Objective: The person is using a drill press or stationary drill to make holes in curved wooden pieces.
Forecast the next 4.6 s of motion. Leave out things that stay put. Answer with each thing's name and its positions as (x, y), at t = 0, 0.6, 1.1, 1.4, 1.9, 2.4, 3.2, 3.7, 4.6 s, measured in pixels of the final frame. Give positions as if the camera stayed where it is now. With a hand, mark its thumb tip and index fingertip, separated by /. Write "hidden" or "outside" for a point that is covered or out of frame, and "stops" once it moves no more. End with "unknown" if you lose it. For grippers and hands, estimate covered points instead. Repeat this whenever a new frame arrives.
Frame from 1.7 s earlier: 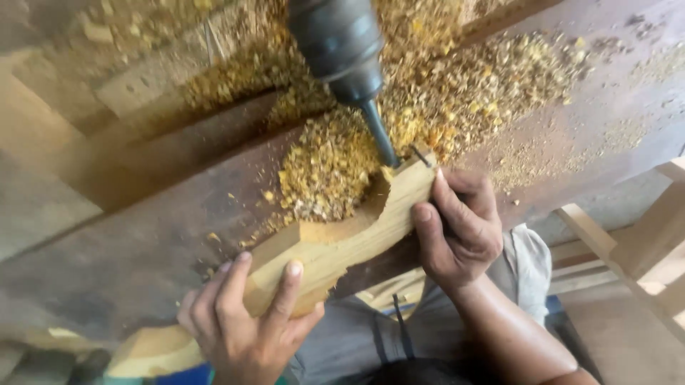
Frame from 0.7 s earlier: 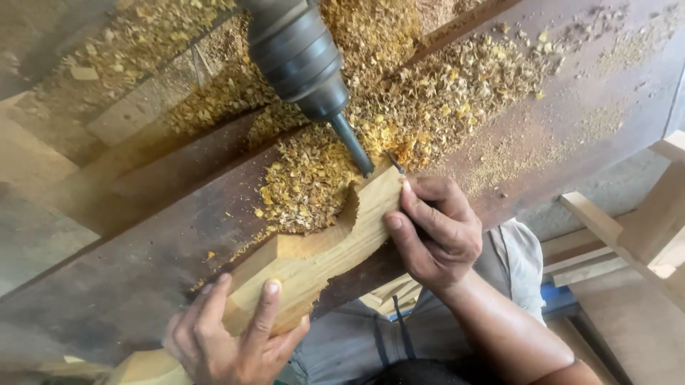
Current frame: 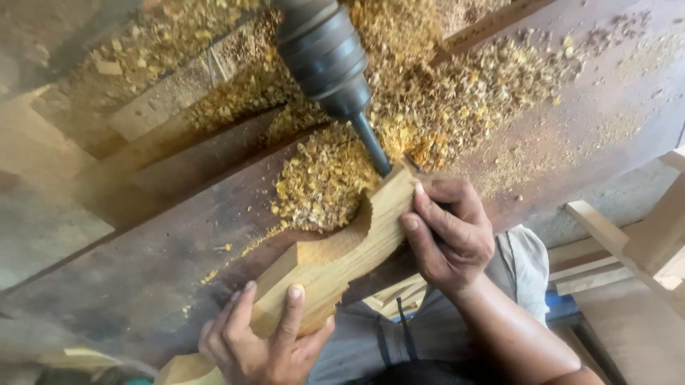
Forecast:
curved wooden piece: (305, 280) (305, 293) (298, 270) (295, 265) (302, 258) (313, 278) outside outside (316, 304)
left hand: (322, 304)/(299, 287) (327, 310)/(302, 282) (317, 303)/(301, 269) (315, 303)/(298, 267) (324, 298)/(306, 267) (335, 307)/(315, 288) outside outside (339, 318)/(276, 295)
right hand: (405, 213)/(414, 192) (414, 217)/(425, 196) (415, 216)/(436, 192) (413, 211)/(432, 189) (415, 204)/(431, 185) (414, 214)/(428, 194) outside outside (443, 229)/(454, 184)

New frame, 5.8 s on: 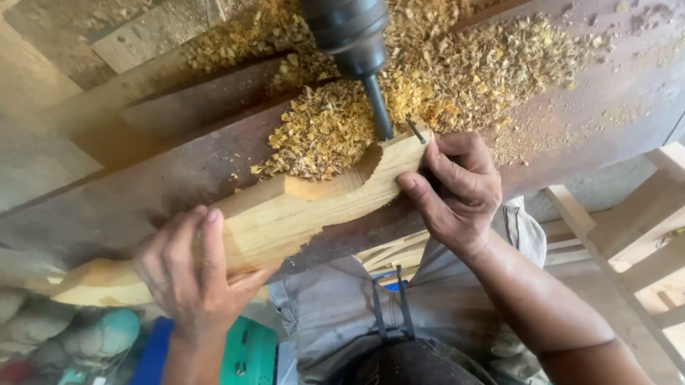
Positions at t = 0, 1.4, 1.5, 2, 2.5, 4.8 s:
curved wooden piece: (262, 225) outside outside hidden hidden outside
left hand: (287, 245)/(213, 212) outside/(400, 320) outside/(461, 381) unknown
right hand: (402, 177)/(420, 146) outside/(662, 240) outside unknown

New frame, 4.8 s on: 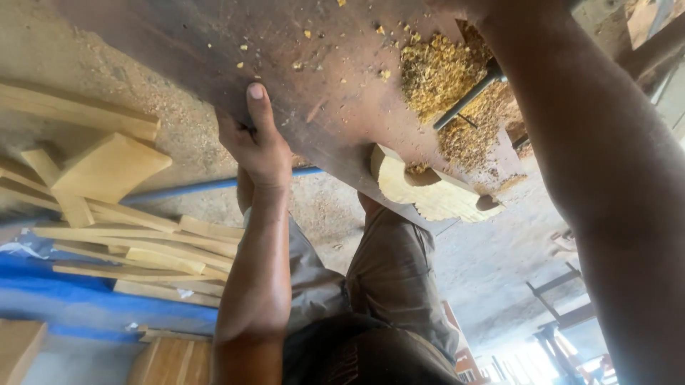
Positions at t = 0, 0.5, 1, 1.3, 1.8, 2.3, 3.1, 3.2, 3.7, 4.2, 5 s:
curved wooden piece: (437, 192) (437, 192) (437, 192) (490, 185) (508, 161) (512, 159) (498, 181) (485, 191) (490, 208) (507, 176) (514, 158)
left hand: (254, 92)/(237, 73) (262, 89)/(251, 80) (275, 117)/(257, 99) (423, 168)/(413, 137) (440, 140)/(442, 122) (448, 140)/(448, 120) (435, 161)/(428, 136) (435, 181)/(423, 142) (427, 199)/(444, 173) (424, 157)/(421, 138) (445, 142)/(442, 125)

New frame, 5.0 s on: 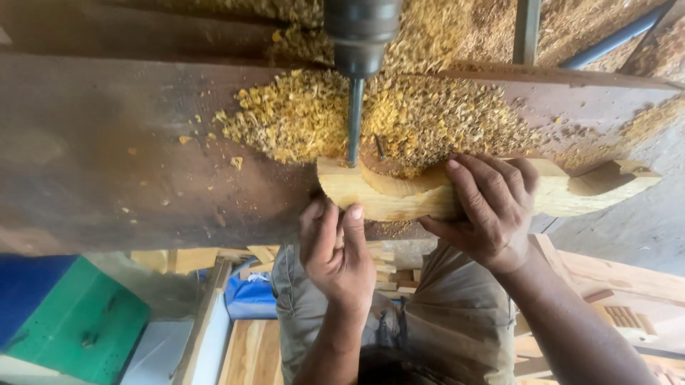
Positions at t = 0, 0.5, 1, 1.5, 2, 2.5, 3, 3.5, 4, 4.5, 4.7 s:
left hand: (355, 211)/(339, 195) (355, 202)/(338, 182) (356, 203)/(344, 187) (364, 216)/(349, 201) (364, 211)/(348, 197) (362, 202)/(346, 184) (359, 196)/(344, 178) (367, 217)/(353, 204) (368, 210)/(357, 195) stops
right hand: (419, 211)/(453, 161) (416, 208)/(459, 155) (418, 211)/(458, 158) (425, 218)/(458, 170) (423, 213)/(460, 168) (421, 213)/(463, 165) (419, 211)/(464, 158) (425, 222)/(462, 176) stops

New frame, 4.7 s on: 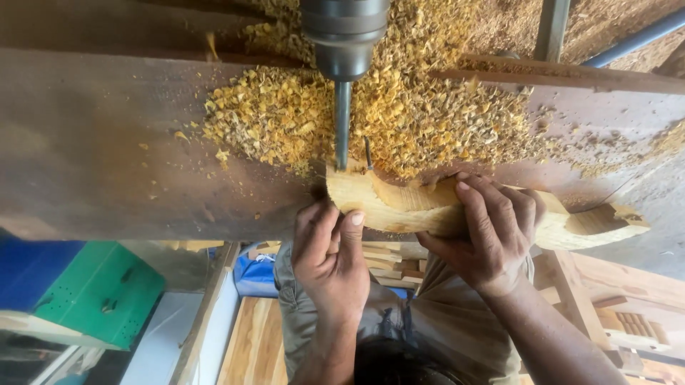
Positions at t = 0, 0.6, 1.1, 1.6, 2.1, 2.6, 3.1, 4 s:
curved wooden piece: (485, 211) (483, 215) (481, 212) (480, 210) (475, 211) (501, 207) (490, 180) (491, 211)
left hand: (356, 214)/(344, 199) (375, 225)/(369, 216) (374, 222)/(366, 215) (372, 217)/(366, 208) (370, 215)/(360, 209) (384, 227)/(373, 218) (378, 216)/(368, 208) (383, 225)/(371, 216)
right hand: (421, 227)/(464, 184) (417, 228)/(466, 182) (416, 226)/(466, 181) (414, 225)/(470, 179) (414, 226)/(467, 180) (428, 222)/(465, 172) (424, 201)/(461, 152) (429, 218)/(472, 171)

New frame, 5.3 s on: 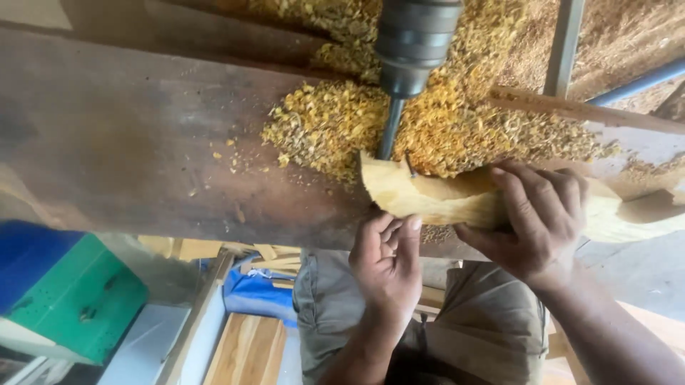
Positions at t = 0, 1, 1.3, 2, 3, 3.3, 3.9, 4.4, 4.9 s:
curved wooden piece: (524, 203) (502, 208) (509, 205) (512, 225) outside outside outside (333, 221) (325, 192)
left hand: (415, 223)/(400, 216) (393, 223)/(379, 206) (399, 220)/(386, 204) (402, 253)/(385, 245) outside outside outside (307, 259)/(307, 201) (319, 229)/(252, 169)
right hand: (452, 217)/(500, 167) (437, 221)/(486, 176) (442, 218)/(490, 173) (453, 243)/(475, 200) outside outside outside/(381, 371) (393, 261)/(426, 215) (395, 220)/(420, 185)

